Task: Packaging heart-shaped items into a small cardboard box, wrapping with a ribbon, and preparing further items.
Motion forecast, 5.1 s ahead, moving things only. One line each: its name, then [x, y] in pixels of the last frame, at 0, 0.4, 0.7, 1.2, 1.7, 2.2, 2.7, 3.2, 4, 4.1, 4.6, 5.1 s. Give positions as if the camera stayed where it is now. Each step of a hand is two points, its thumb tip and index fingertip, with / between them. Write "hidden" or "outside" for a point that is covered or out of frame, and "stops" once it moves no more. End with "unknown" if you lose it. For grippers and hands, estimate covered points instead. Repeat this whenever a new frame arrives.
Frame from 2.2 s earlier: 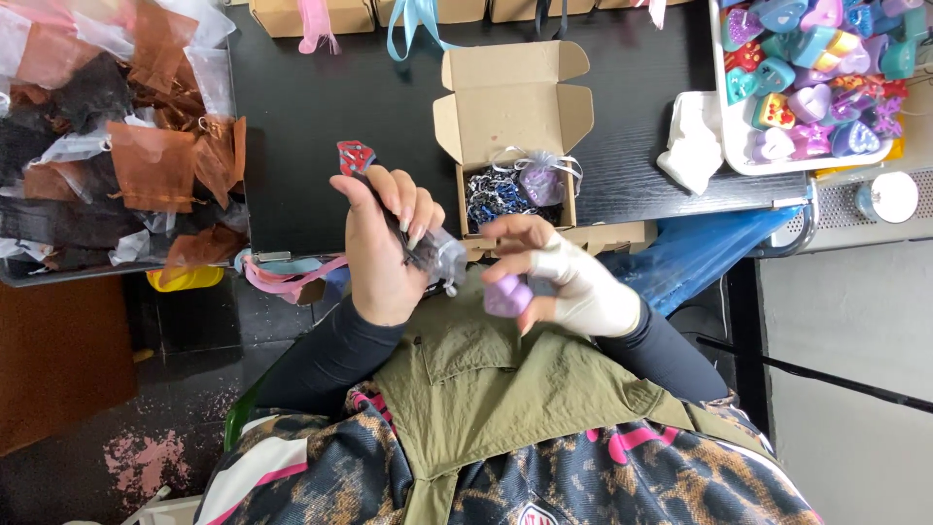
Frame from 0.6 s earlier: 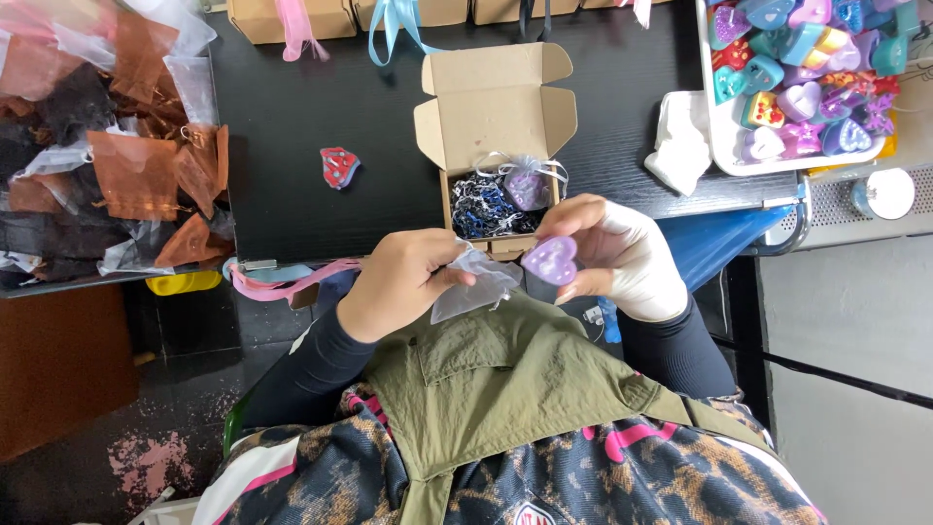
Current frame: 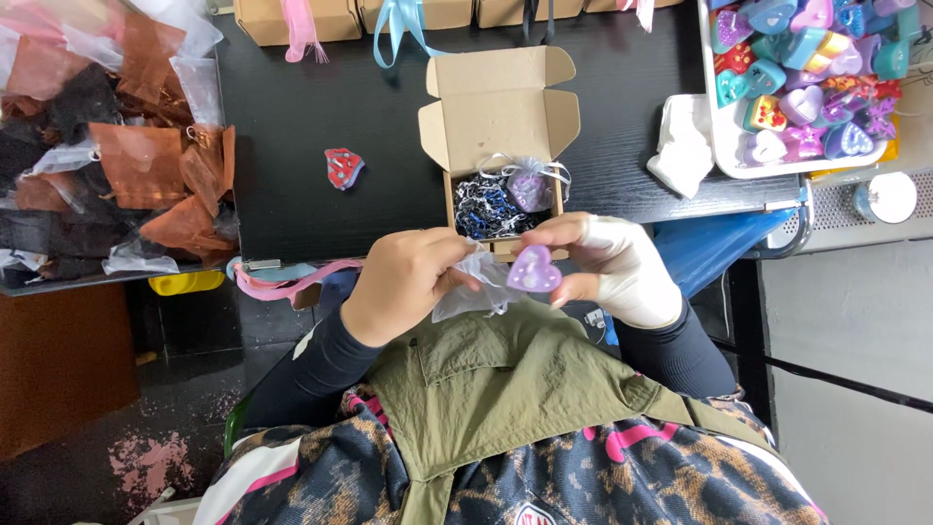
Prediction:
purple heart-shaped piece: [534, 271] [512, 278] [503, 278] [498, 304] [468, 301] [484, 282] [511, 254] [492, 189] [469, 192] [469, 192] [475, 190] [477, 184]
sheer white drawstring pouch: [475, 287] [490, 297] [496, 297] [503, 290] [474, 281] [489, 275] [504, 238] [481, 179] [458, 185] [459, 184] [466, 179] [470, 174]
left hand: [471, 278]/[469, 249] [495, 290]/[481, 271] [482, 291]/[498, 284] [478, 289]/[498, 278] [458, 237]/[487, 238] [434, 219]/[472, 229] [509, 273]/[506, 241] [478, 238]/[458, 221] [470, 243]/[471, 233] [473, 243]/[472, 232] [379, 189]/[322, 166] [372, 173]/[329, 143]
right hand: [553, 302]/[533, 235] [524, 316]/[517, 254] [526, 328]/[514, 277] [530, 298]/[544, 280] [514, 277]/[514, 259] [574, 302]/[581, 297] [553, 226]/[574, 189] [487, 198]/[502, 161] [480, 186]/[482, 177] [483, 183]/[483, 175] [461, 241]/[473, 182] [457, 230]/[480, 171]

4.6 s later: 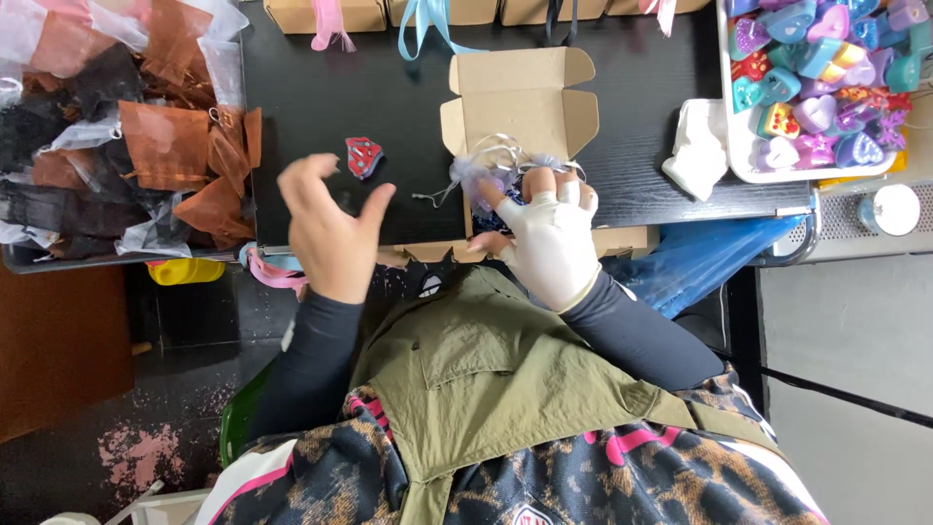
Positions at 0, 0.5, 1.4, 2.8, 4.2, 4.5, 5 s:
red patterned heart-shaped piece: [363, 156] [360, 156] [512, 254] [541, 275] [517, 248] [514, 254] [515, 231]
sheer black drawstring pouch: hidden hidden hidden [435, 213] [453, 226] [464, 229] [468, 221]
left hand: [390, 186]/[335, 161] [383, 171]/[341, 139] [508, 298]/[497, 197] [449, 214]/[446, 180] [480, 230]/[468, 235] [477, 235]/[495, 217] [483, 245]/[504, 203]
right hand: [470, 241]/[484, 183] [466, 230]/[492, 173] [548, 260]/[493, 234] [548, 305]/[531, 248] [494, 267]/[532, 233] [512, 250]/[528, 239] [516, 238]/[525, 201]

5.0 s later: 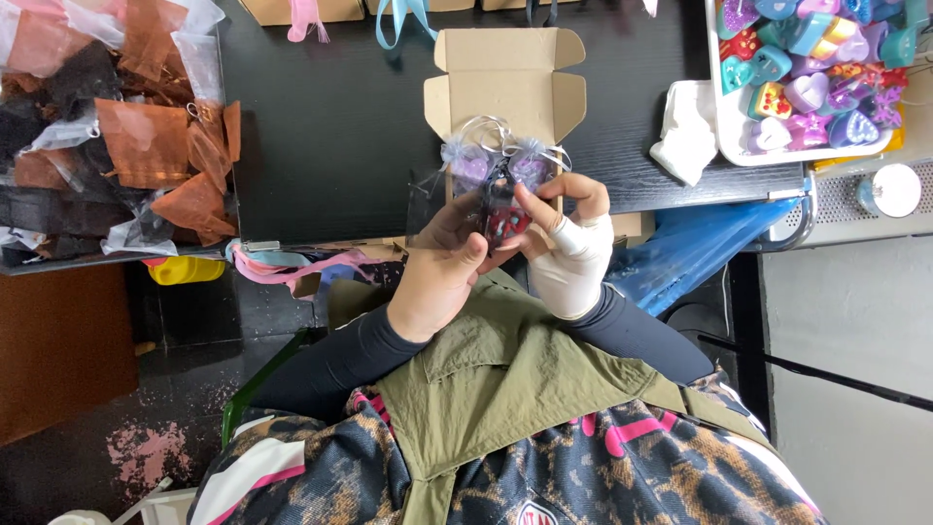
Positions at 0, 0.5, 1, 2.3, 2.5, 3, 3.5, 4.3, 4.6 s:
red patterned heart-shaped piece: [507, 222] [533, 232] [515, 285] [501, 281] [496, 271] [477, 271] [458, 261] [516, 216] [511, 216]
sheer black drawstring pouch: [459, 213] [477, 239] [491, 304] [501, 268] [498, 259] [480, 262] [465, 256] [512, 201] [506, 201]
left hand: [475, 237]/[496, 194] [421, 263]/[477, 199] [466, 252]/[550, 307] [484, 244]/[526, 254] [486, 237]/[508, 247] [470, 213]/[495, 202] [433, 196]/[459, 171] [490, 239]/[474, 228] [489, 240]/[473, 233]
right hand: [509, 230]/[517, 190] [545, 250]/[543, 203] [534, 300]/[521, 262] [527, 274]/[538, 255] [523, 263]/[534, 241] [509, 269]/[525, 251] [539, 283]/[560, 258] [515, 198]/[522, 156] [505, 199]/[514, 160]

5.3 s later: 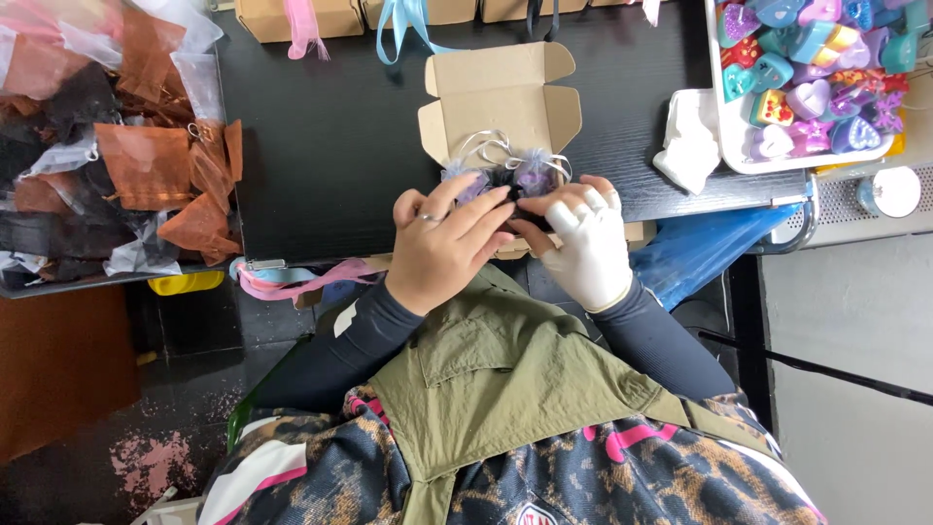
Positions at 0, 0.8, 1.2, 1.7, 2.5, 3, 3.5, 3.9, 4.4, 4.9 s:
purple heart-shaped piece: [468, 187] [468, 187] [468, 187] [468, 187] [468, 187] [472, 193] [475, 213] [473, 213] stops
sheer white drawstring pouch: [465, 181] [465, 181] [465, 181] [465, 181] [465, 181] [469, 187] [474, 208] [472, 208] stops
red patterned heart-shaped piece: [508, 214] [508, 210] [508, 210] [508, 210] [508, 210] [506, 216] [509, 236] [509, 234] stops
sheer black drawstring pouch: [509, 197] [507, 201] [507, 201] [507, 201] [507, 201] [504, 206] [508, 227] stops
small cardboard box: [503, 176] [504, 174] [503, 176] [503, 176] [503, 176] [501, 180] [511, 209] [515, 194] [511, 212] [506, 214]
left hand: [509, 229]/[503, 203] [447, 206]/[428, 184] [474, 215]/[458, 215] [484, 228]/[465, 225] [465, 238]/[426, 185] [495, 250]/[382, 138] [496, 267]/[456, 163] [503, 274]/[461, 164] [490, 257]/[454, 170] [480, 253]/[449, 173]
right hand: [517, 220]/[529, 199] [539, 206]/[581, 144] [543, 226]/[538, 214] [531, 233]/[546, 223] [606, 189]/[604, 151] [602, 191]/[547, 118] [555, 297]/[554, 241] [464, 318]/[452, 220] [639, 203]/[639, 193] [541, 300]/[573, 158]

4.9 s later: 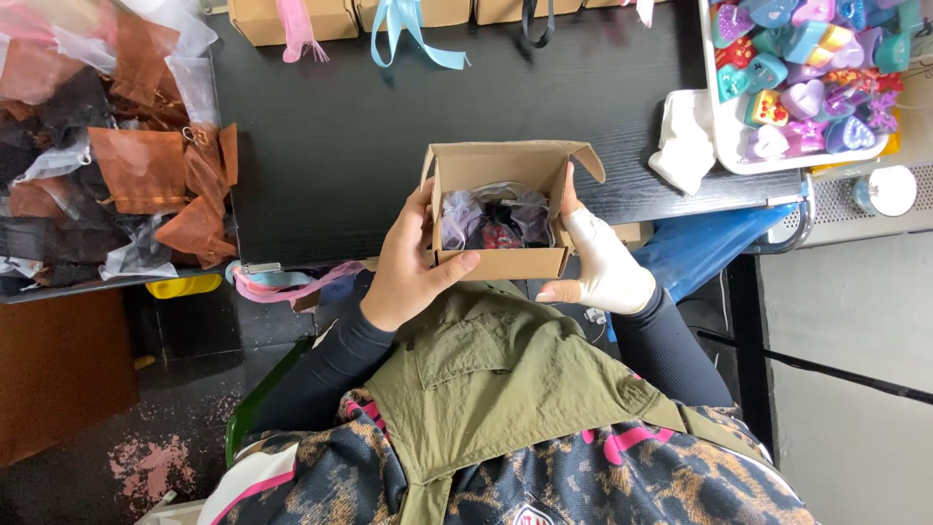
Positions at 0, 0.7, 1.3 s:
small cardboard box: [501, 219] [508, 239] [503, 235]
left hand: [475, 257]/[444, 178] [479, 264]/[459, 201] [478, 272]/[439, 186]
right hand: [536, 304]/[567, 163] [538, 268]/[566, 199] [534, 255]/[576, 167]

